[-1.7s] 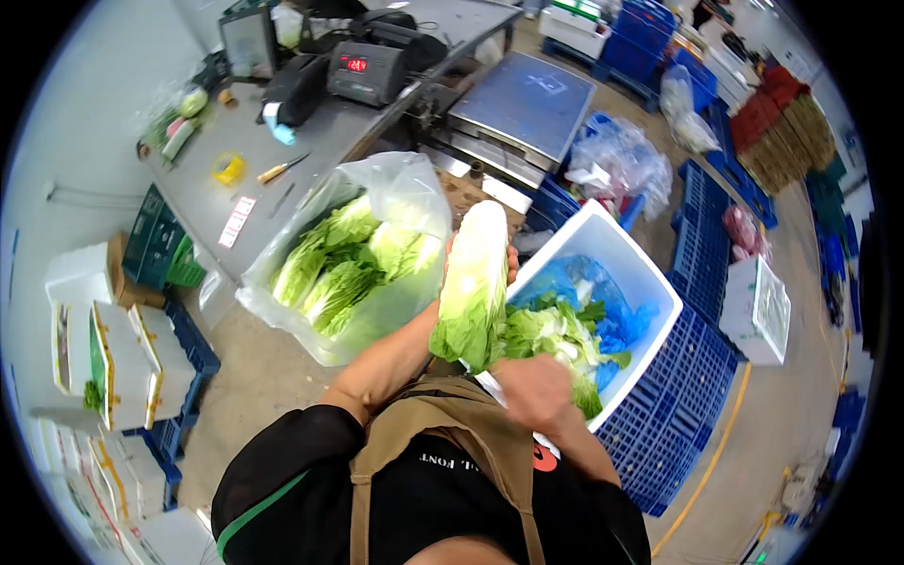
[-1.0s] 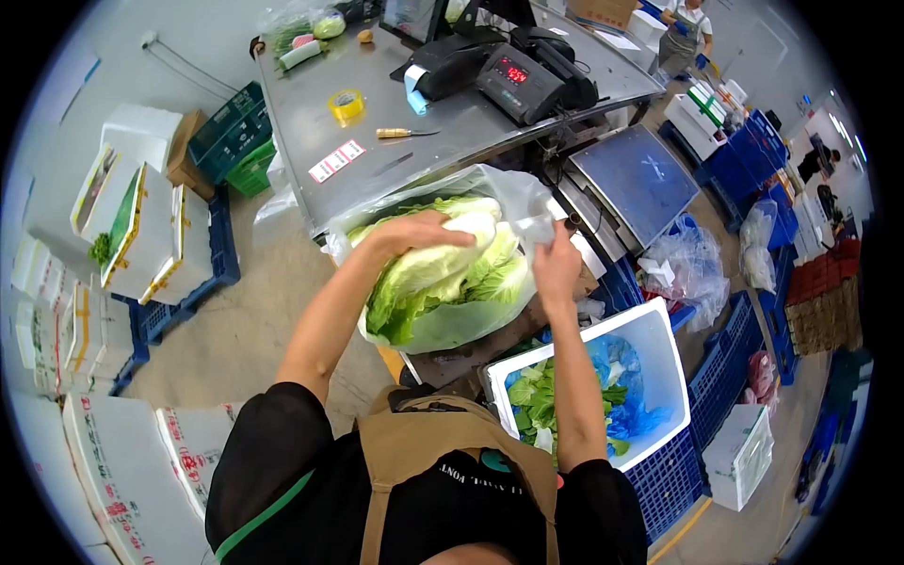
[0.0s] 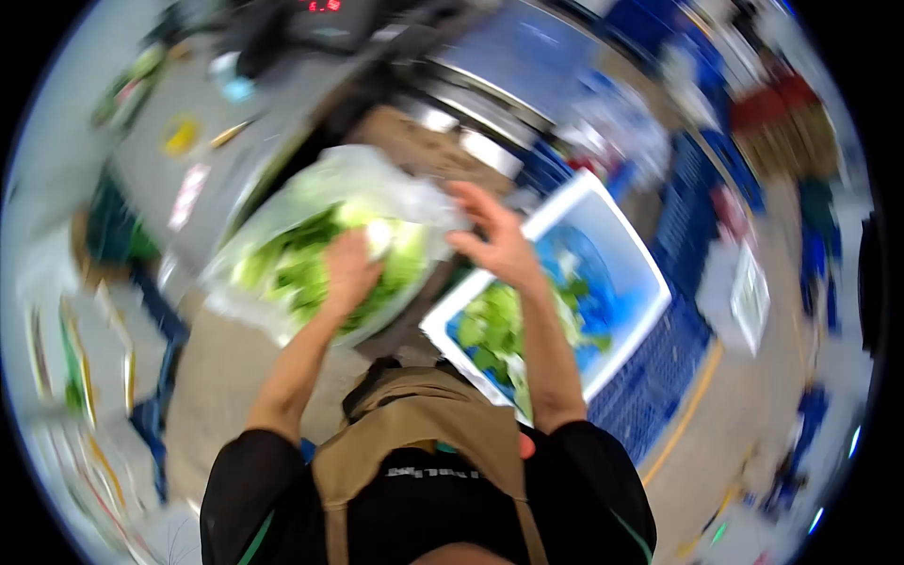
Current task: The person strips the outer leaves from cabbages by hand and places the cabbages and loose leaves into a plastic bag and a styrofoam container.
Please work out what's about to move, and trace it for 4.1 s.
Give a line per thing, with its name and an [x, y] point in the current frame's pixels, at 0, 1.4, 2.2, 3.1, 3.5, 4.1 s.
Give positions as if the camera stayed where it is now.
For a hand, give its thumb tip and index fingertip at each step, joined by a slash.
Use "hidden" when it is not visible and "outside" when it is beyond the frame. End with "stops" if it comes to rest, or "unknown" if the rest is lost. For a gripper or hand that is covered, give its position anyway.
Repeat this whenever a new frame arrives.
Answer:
napa cabbage: hidden hidden hidden [587, 316] [625, 278] [596, 322]
blue plastic liner: [572, 297] [589, 289] [581, 279] [608, 284] [589, 310] [589, 310]
left hand: [381, 261]/[363, 228] [582, 235]/[583, 227] [584, 315]/[570, 306] [602, 313]/[612, 289] [652, 268]/[653, 230] [679, 303]/[661, 269]
right hand: [454, 234]/[457, 190] [579, 329]/[574, 328] [602, 316]/[603, 309] [641, 310]/[642, 301] [672, 300]/[690, 286] [644, 317]/[634, 294]

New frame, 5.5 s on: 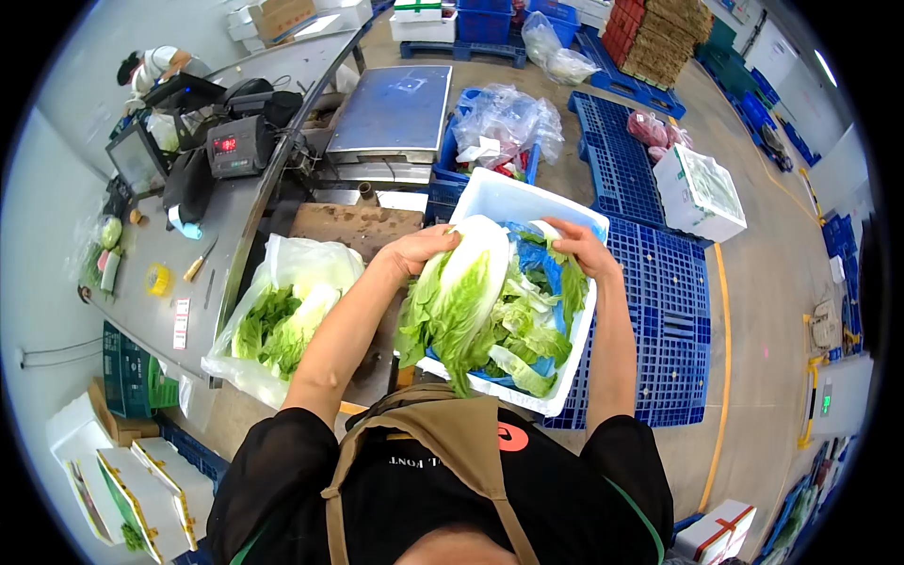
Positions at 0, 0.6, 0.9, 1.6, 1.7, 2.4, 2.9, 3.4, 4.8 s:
napa cabbage: [463, 294] [399, 312] [317, 366] [277, 344] [289, 341] stops
blue plastic liner: [534, 268] [534, 268] [534, 268] [534, 268] [534, 268] [534, 268] [534, 268] [534, 268] [481, 316]
pile of loose cabbage leaves: [520, 325] [520, 325] [520, 325] [520, 325] [520, 325] [499, 312] [517, 242] [510, 273] [479, 255]
outer cabbage leaf: [568, 273] hidden hidden hidden hidden [516, 285] hidden hidden hidden
left hand: [462, 233]/[485, 237] [305, 255]/[304, 243] [259, 367]/[246, 370] [236, 405]/[226, 393] [247, 394]/[235, 377] [471, 334]/[482, 300] [514, 232]/[516, 208] [485, 295]/[489, 282] [464, 340]/[454, 338]
right hand: [543, 253]/[537, 226] [390, 294]/[365, 276] [269, 346]/[268, 357] [283, 327]/[294, 318] [317, 335]/[318, 329] [508, 348]/[499, 320] [535, 232]/[540, 214] [531, 305]/[528, 293] [481, 369]/[471, 369]

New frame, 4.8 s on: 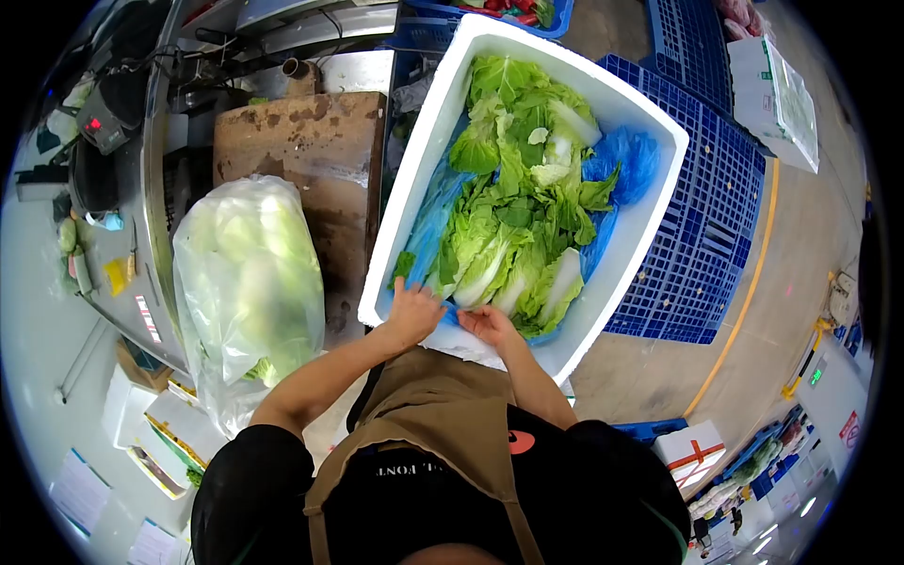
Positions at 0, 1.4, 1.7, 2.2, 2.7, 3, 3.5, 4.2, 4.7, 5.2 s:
napa cabbage: hidden [516, 258] [484, 253] [292, 402] [223, 383] [188, 333] [176, 317] [170, 332] [179, 320] [183, 311]
blue plastic liner: [473, 268] [442, 283] stops
left hand: [446, 310]/[434, 303] [562, 230]/[514, 173] [257, 321]/[246, 253] [207, 364]/[184, 355] [150, 348]/[156, 348] [149, 351]/[158, 352] [162, 359]/[164, 354] [175, 366]/[168, 370] [175, 346]/[172, 345] [190, 414]/[191, 410]
right hand: [475, 310]/[464, 305] [551, 248]/[578, 176] [575, 216]/[529, 174] [219, 364]/[217, 356] [173, 360]/[183, 356] [167, 324]/[166, 296] [177, 308]/[150, 310] [184, 300]/[152, 298] [197, 295]/[165, 287] [189, 298]/[163, 285]

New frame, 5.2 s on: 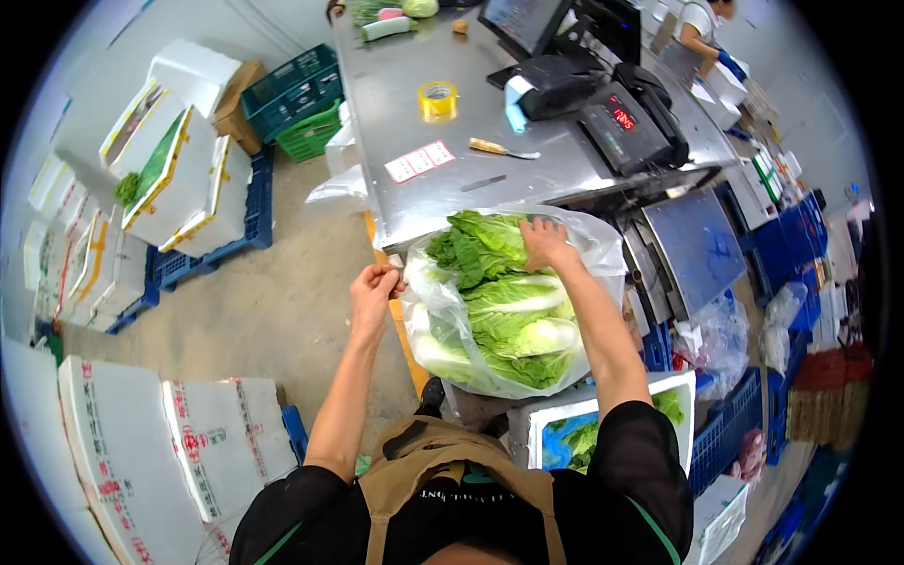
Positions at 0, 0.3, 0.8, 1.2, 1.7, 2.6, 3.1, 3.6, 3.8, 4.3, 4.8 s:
napa cabbage: hidden hidden hidden hidden hidden hidden hidden hidden hidden [591, 457] [650, 452]
clear plastic bag: [508, 299] [513, 302] [507, 298] [502, 290] [519, 297] [531, 326] [521, 320] stops
blue plastic liner: [561, 441] [561, 441] [561, 441] [561, 441] [561, 441] [561, 441] [561, 441] [580, 464] [548, 454] [602, 435] [616, 462]
left hand: [397, 270]/[396, 268] [506, 323]/[503, 314] [460, 315]/[444, 315] [424, 301]/[432, 299] [409, 301]/[419, 294] [459, 360]/[448, 332] [530, 380]/[529, 354] [599, 469]/[602, 461] [557, 462]/[558, 459] [577, 460]/[592, 446] [663, 452]/[665, 430]
right hand: [528, 263]/[526, 224] [512, 311]/[504, 293] [632, 448]/[654, 442] [544, 311]/[562, 296] [678, 263]/[677, 260] [687, 333]/[686, 312] [622, 426]/[622, 421] [565, 478]/[566, 478] [569, 455]/[578, 460] [595, 464]/[585, 453] [605, 479]/[599, 473]

